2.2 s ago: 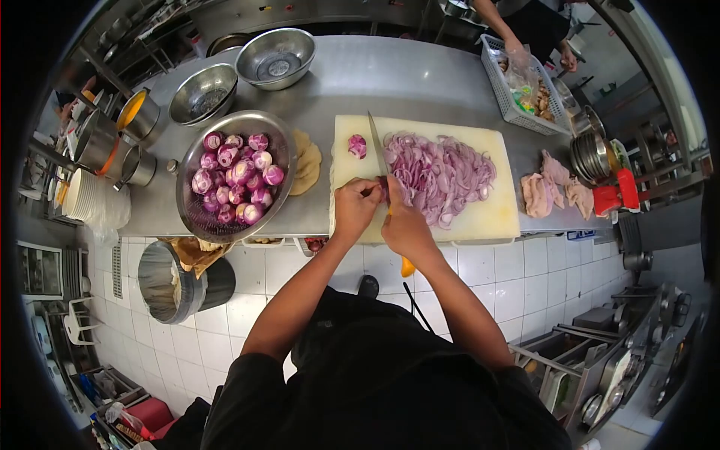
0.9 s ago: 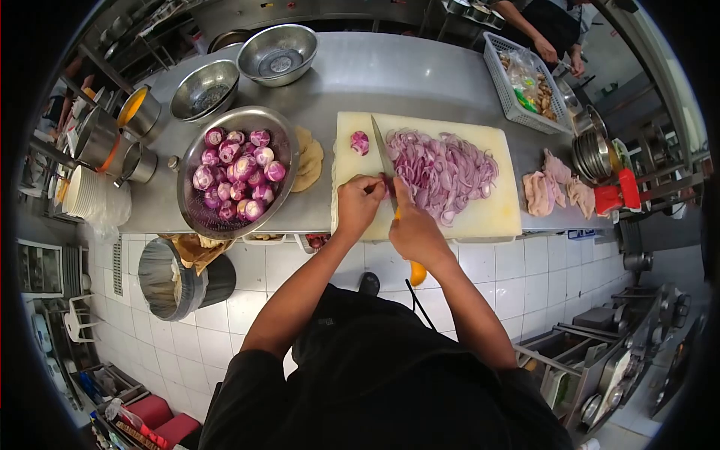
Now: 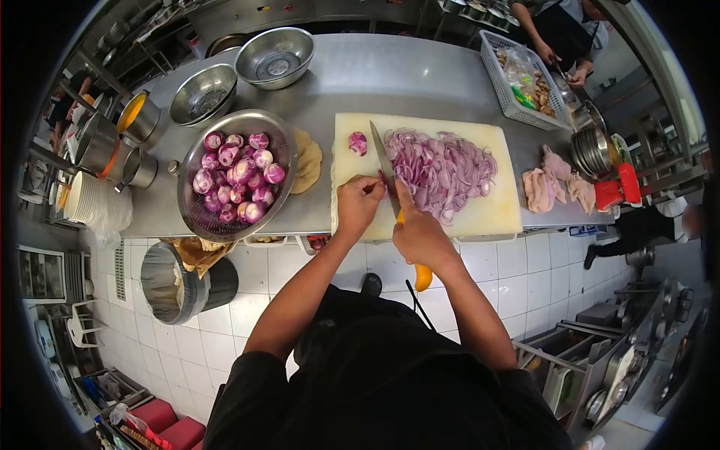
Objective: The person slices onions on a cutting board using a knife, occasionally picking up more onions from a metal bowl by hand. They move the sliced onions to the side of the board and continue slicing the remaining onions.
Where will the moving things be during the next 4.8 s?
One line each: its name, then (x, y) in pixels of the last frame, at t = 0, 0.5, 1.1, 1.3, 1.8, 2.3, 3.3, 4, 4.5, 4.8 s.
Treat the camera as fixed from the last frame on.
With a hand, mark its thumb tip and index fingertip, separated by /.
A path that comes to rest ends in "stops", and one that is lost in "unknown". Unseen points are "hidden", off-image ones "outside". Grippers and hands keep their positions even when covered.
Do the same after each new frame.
red onion half: (358, 143) (358, 143) (358, 143) (358, 143) (358, 143) (358, 143) (358, 143) (361, 169) (365, 176) (366, 177)
left hand: (381, 185)/(379, 183) (380, 183)/(380, 183) (381, 184)/(379, 183) (379, 184)/(379, 182) (380, 183)/(380, 184) (379, 184)/(379, 183) (383, 184)/(382, 180) (368, 176)/(365, 160) (367, 184)/(363, 172) (367, 183)/(363, 173)
right hand: (401, 227)/(403, 182) (405, 222)/(406, 177) (404, 232)/(405, 190) (394, 223)/(398, 179) (404, 229)/(406, 185) (401, 235)/(404, 192) (399, 211)/(402, 169) (400, 225)/(405, 184) (395, 225)/(397, 181) (397, 230)/(399, 186)

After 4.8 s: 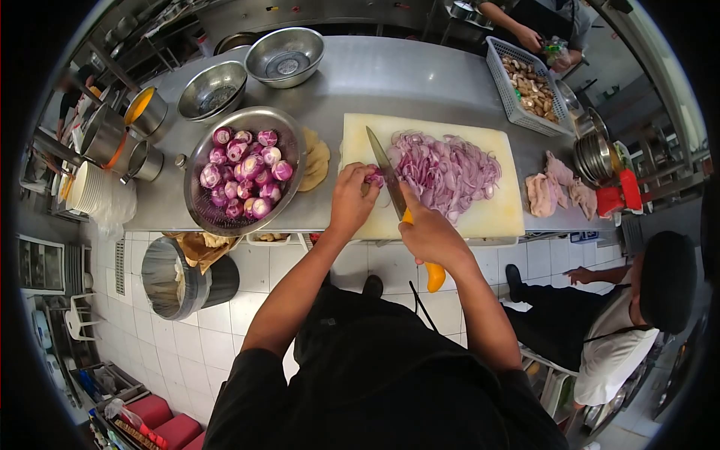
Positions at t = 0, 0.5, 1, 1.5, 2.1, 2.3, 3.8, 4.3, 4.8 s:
knife with orange handle: (398, 201) (384, 175) (393, 196) (390, 179) (383, 170) (391, 182) (385, 188) (392, 194) (378, 178)
right hand: (404, 228)/(407, 186) (388, 204)/(391, 164) (400, 225)/(401, 182) (393, 203)/(396, 165) (389, 198)/(392, 159) (395, 205)/(397, 165) (391, 218)/(393, 173) (399, 218)/(397, 177) (385, 205)/(386, 164)

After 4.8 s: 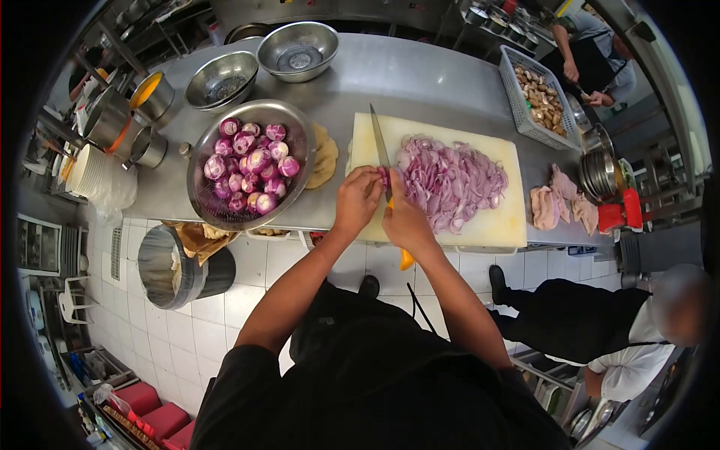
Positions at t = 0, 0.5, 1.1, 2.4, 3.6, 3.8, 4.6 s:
knife with orange handle: (387, 181) (396, 197) (386, 181) (398, 178) (397, 199) stops
right hand: (391, 208)/(395, 167) (405, 225)/(404, 183) (394, 208)/(395, 166) (402, 207)/(404, 165) (402, 227)/(407, 185) stops

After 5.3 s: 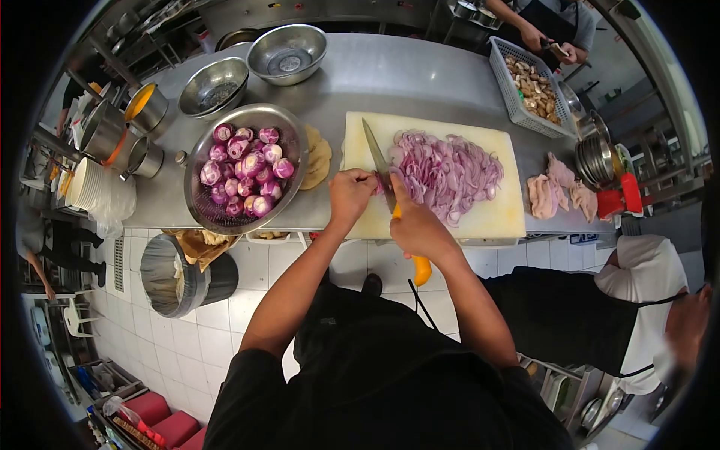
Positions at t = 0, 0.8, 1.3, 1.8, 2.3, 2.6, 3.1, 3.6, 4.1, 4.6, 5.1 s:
knife with orange handle: (390, 195) (389, 191) (380, 178) (390, 193) (385, 191) (379, 179) (388, 192) (384, 190) (379, 185) (397, 169) (412, 166)
left hand: (372, 178)/(372, 180) (372, 177)/(373, 179) (372, 177)/(374, 180) (372, 178)/(373, 180) (372, 178)/(374, 179) (371, 178)/(372, 180) (372, 178)/(372, 179) (372, 179)/(373, 181) (372, 178)/(372, 180) (376, 183)/(374, 178) (399, 176)/(394, 165)
right hand: (397, 222)/(397, 178) (400, 225)/(398, 175) (386, 206)/(391, 162) (401, 223)/(397, 176) (393, 221)/(393, 179) (385, 209)/(388, 165) (397, 220)/(395, 176) (392, 219)/(392, 176) (386, 213)/(387, 170) (398, 196)/(404, 157) (425, 211)/(432, 174)

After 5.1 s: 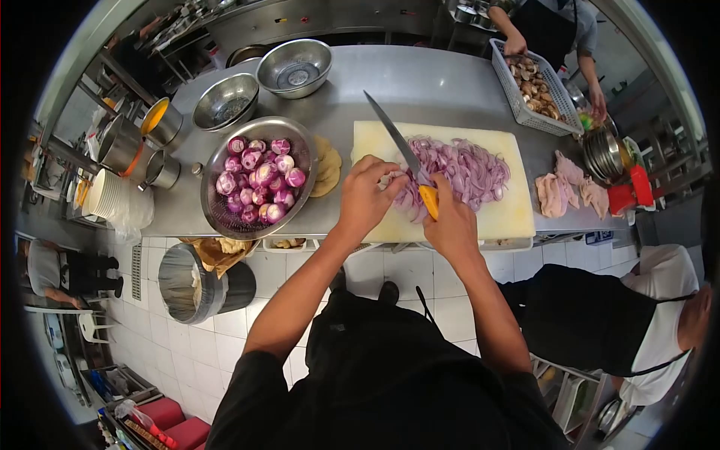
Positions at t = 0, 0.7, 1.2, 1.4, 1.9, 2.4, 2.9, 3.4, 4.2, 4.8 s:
knife with orange handle: (416, 170) (408, 188) (396, 214) (406, 202) (389, 194) (391, 212) (409, 199) (404, 193) (393, 189) (400, 200)
left hand: (403, 179)/(398, 169) (428, 157)/(427, 156) (374, 260)/(375, 253) (374, 265)/(373, 258) (309, 277)/(295, 265) (321, 276)/(315, 265) (276, 214)/(268, 198) (226, 198)/(214, 177) (266, 188)/(277, 166) (265, 200)/(271, 177)
right hand: (430, 213)/(435, 177) (416, 223)/(424, 197) (403, 249)/(407, 223) (412, 237)/(415, 210) (394, 227)/(398, 200) (398, 247)/(404, 221) (415, 232)/(421, 206) (413, 232)/(416, 205) (396, 223)/(401, 199) (397, 236)/(409, 215)

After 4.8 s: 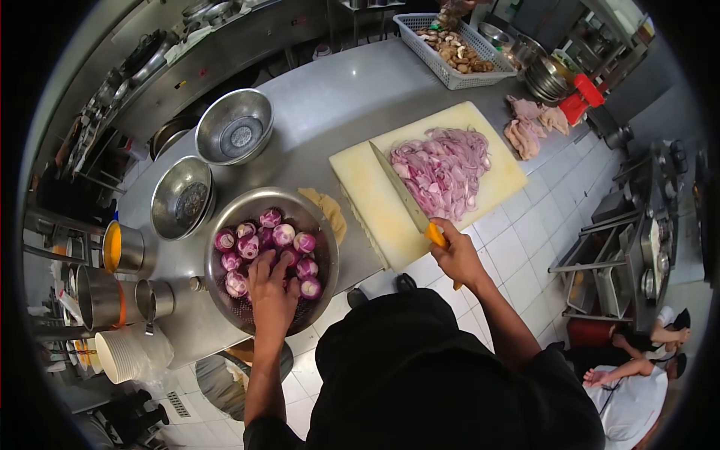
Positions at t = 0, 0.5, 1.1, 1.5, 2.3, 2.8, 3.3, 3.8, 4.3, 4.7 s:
knife with orange handle: (419, 216) (433, 207) (425, 220) (428, 222) (434, 214) (425, 216) (421, 216) (406, 208) (440, 194) (463, 201)
peeled whole red onion: hidden hidden (287, 256) (283, 255) (409, 212) (408, 212) (406, 211) (406, 214) (379, 182) (381, 179)
left hand: (293, 282)/(287, 258) (291, 272)/(294, 252) (289, 265)/(292, 242) (294, 262)/(277, 237) (402, 224)/(396, 208) (399, 217)/(394, 210) (399, 217)/(394, 211) (409, 220)/(400, 209) (380, 188)/(375, 173) (412, 206)/(403, 188)
right hand: (433, 249)/(432, 225) (449, 233)/(444, 209) (444, 246)/(435, 220) (445, 246)/(437, 221) (448, 235)/(447, 217) (440, 237)/(440, 220) (435, 236)/(438, 224) (420, 230)/(422, 217) (448, 217)/(449, 209) (470, 224)/(471, 218)

